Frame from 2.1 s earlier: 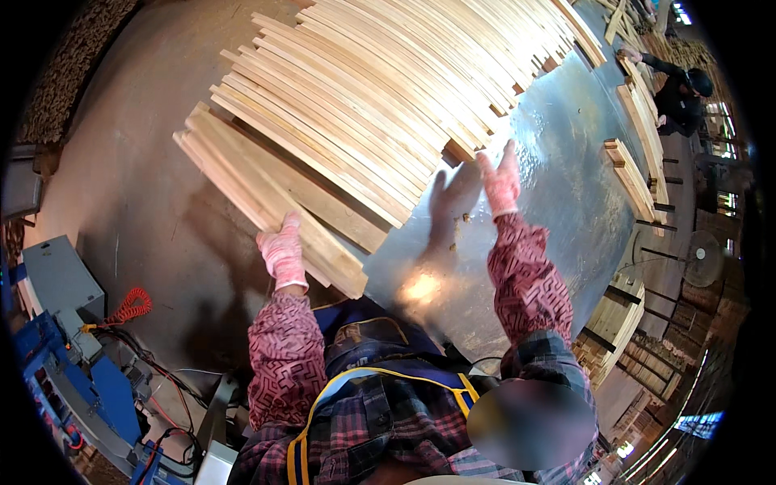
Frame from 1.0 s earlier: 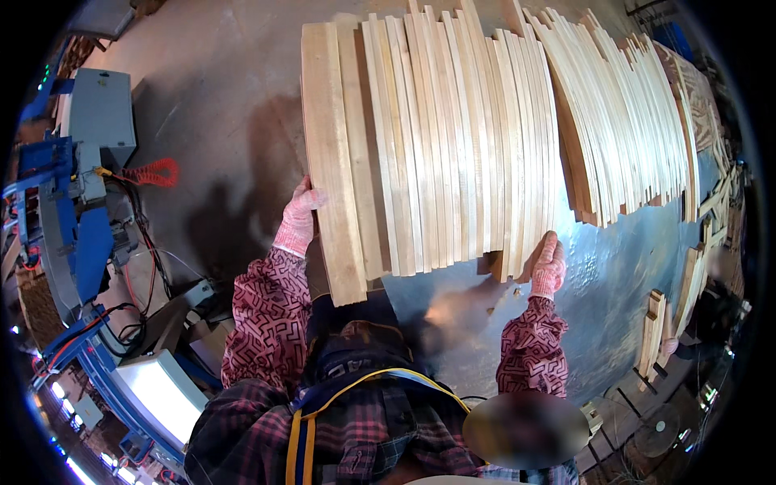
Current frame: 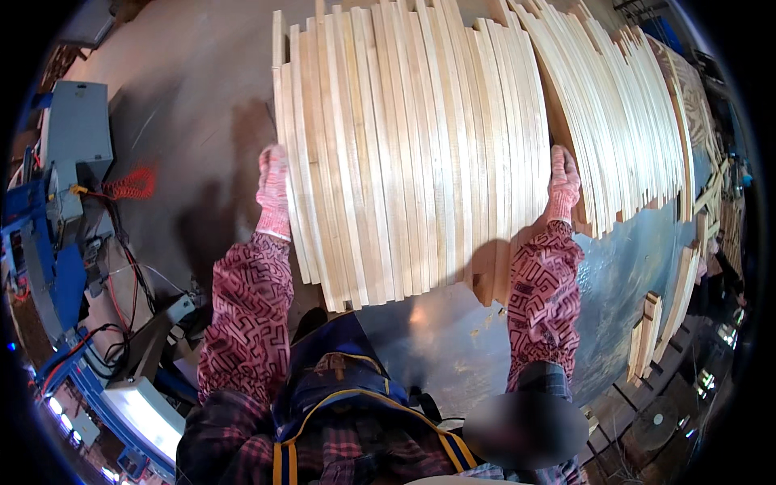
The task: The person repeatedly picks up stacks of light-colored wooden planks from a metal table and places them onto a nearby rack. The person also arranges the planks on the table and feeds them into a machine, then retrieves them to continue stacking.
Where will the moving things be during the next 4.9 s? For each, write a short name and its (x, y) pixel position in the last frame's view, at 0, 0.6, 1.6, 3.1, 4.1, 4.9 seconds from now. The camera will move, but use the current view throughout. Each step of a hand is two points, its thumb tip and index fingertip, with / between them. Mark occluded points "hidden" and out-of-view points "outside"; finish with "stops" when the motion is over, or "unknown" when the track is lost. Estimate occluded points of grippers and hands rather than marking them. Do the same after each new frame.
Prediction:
wide stack of pale wooden planks: (412, 158) (401, 266) (284, 274) (213, 317) (154, 326) (154, 326)
left hand: (277, 151)/(283, 149) (289, 286)/(310, 281) (245, 389)/(240, 378) (239, 441)/(231, 441) (369, 383)/(344, 382) (454, 225)/(423, 219)
right hand: (559, 148)/(557, 152) (507, 315)/(499, 311) (328, 326)/(321, 310) (248, 393)/(241, 380) (440, 402)/(441, 381) (568, 287)/(571, 272)

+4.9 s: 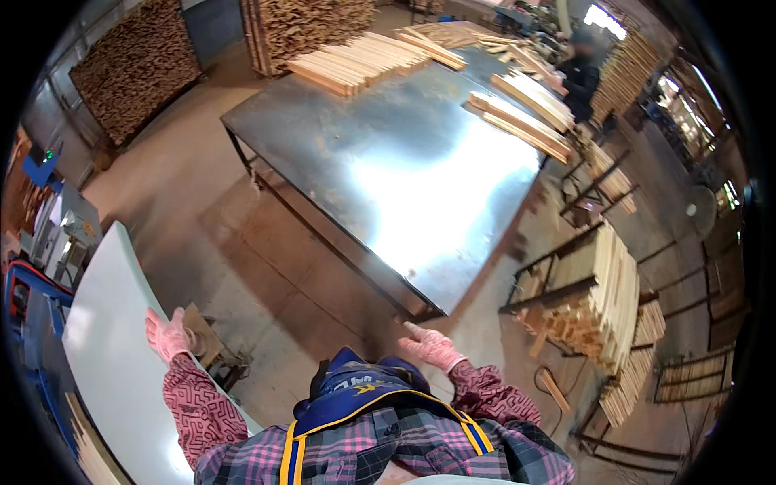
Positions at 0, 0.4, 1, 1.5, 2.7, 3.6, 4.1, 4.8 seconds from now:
medium stack of pale wooden planks: (333, 70) (333, 70) (333, 70) (332, 90) (300, 136) (467, 245) (440, 230) (446, 213)
thin bunch of pale wooden planks: hidden hidden hidden hidden hidden (534, 253) (503, 270) (458, 275)
left hand: (181, 313)/(150, 309) (150, 292)/(128, 294) (218, 166)/(203, 153) (301, 81)/(298, 87) (269, 131)/(264, 137) (533, 247)/(520, 288) (515, 272)/(491, 300) (479, 281)/(453, 301)
right hand: (403, 342)/(411, 322) (373, 208)/(384, 201) (375, 92)/(380, 89) (375, 75)/(383, 76) (334, 108)/(330, 121) (500, 192)/(476, 190) (495, 194)/(480, 188) (497, 196)/(487, 189)

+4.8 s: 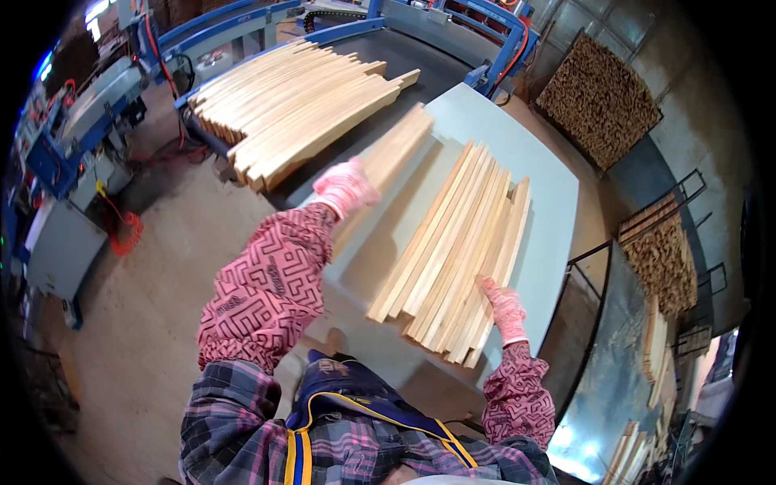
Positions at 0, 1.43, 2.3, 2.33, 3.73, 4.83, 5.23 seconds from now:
medium stack of pale wooden planks: (458, 255) (475, 254) (475, 254) (475, 254) (431, 220) (464, 220) (464, 220)
thin bunch of pale wooden planks: (378, 172) (413, 80) (413, 80) (413, 80) hidden hidden hidden
single pale wooden plank: (504, 273) (490, 175) (494, 218) (494, 218) (489, 251) (506, 233) (506, 233)
left hand: (371, 201)/(354, 179) (219, 75)/(213, 61) (254, 120)/(251, 89) (261, 129)/(259, 96) (335, 240)/(350, 213) (351, 233)/(371, 211) (352, 230)/(371, 207)
right hand: (482, 285)/(491, 292) (487, 212)/(500, 237) (328, 253)/(357, 240) (327, 251)/(356, 238) (523, 362)/(543, 360) (530, 350)/(545, 350) (529, 350)/(543, 352)

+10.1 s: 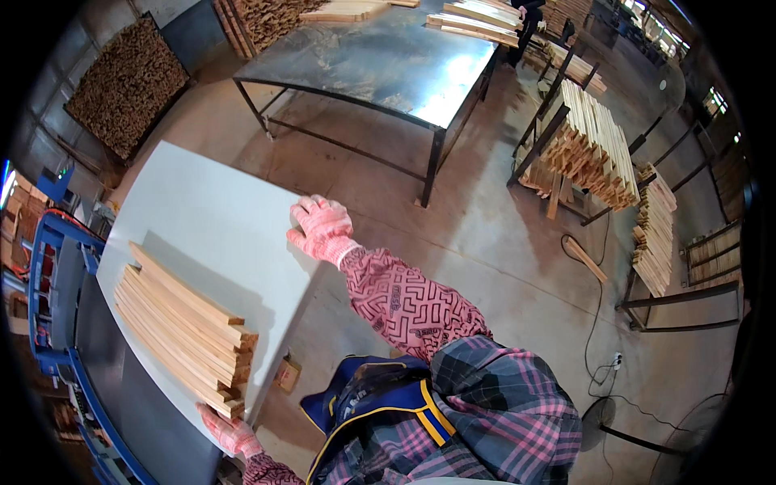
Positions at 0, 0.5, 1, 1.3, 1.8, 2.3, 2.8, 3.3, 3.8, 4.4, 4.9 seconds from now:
narrow stack of knotty wooden planks: (473, 28) (473, 28) (473, 28) (473, 28) (473, 28) (473, 28) (481, 37) (465, 11) (452, 8) (532, 28) (636, 125)
left hand: (224, 413)/(198, 406) (244, 208)/(208, 182) (468, 108)/(464, 82) (484, 98)/(477, 84) (469, 58)/(460, 53) (464, 27)/(458, 24) (471, 26)/(465, 29) (471, 4)/outside (476, 15)/(465, 6) (528, 37)/(516, 22) (635, 139)/(619, 136)
right hand: (293, 235)/(299, 212) (300, 244)/(297, 223) (530, 202)/(531, 206) (508, 134)/(506, 137) (494, 75)/(493, 78) (495, 57)/(497, 58) (471, 34)/(466, 37) (467, 15)/(452, 16) (462, 23)/(450, 17) (535, 44)/(527, 45) (640, 147)/(643, 148)

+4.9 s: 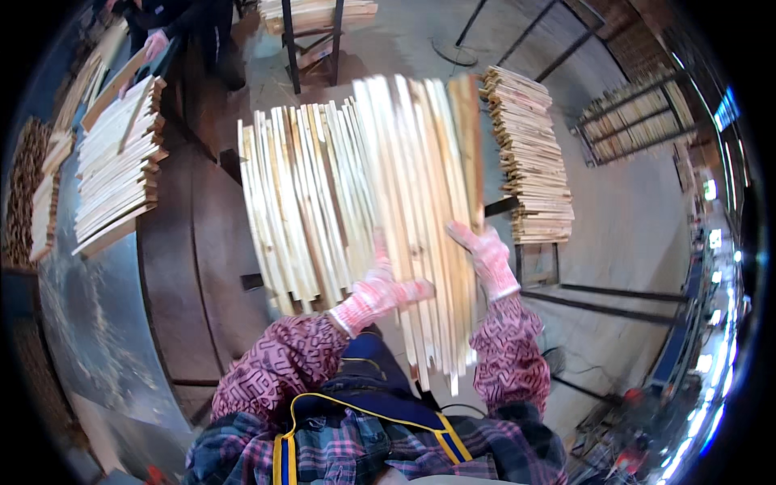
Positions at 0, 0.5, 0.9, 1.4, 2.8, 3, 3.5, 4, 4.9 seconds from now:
narrow stack of knotty wooden planks: (424, 212) (418, 192) (389, 186) (389, 186) hidden hidden hidden hidden hidden
left hand: (421, 282)/(388, 239) (439, 217)/(412, 220) (391, 333)/(377, 317) (313, 452)/(302, 440) (128, 474)/(129, 471) (112, 455)/(114, 452) (102, 447)/(102, 445) (43, 365)/(46, 369) (31, 258)/(33, 260)
right hand: (448, 244)/(458, 222) (447, 181)/(447, 179) (452, 187)/(444, 192) (352, 257)/(362, 233) (98, 403)/(92, 384) (92, 393)/(91, 380) (54, 369)/(53, 357) (68, 364)/(68, 361) (27, 263)/(32, 258)

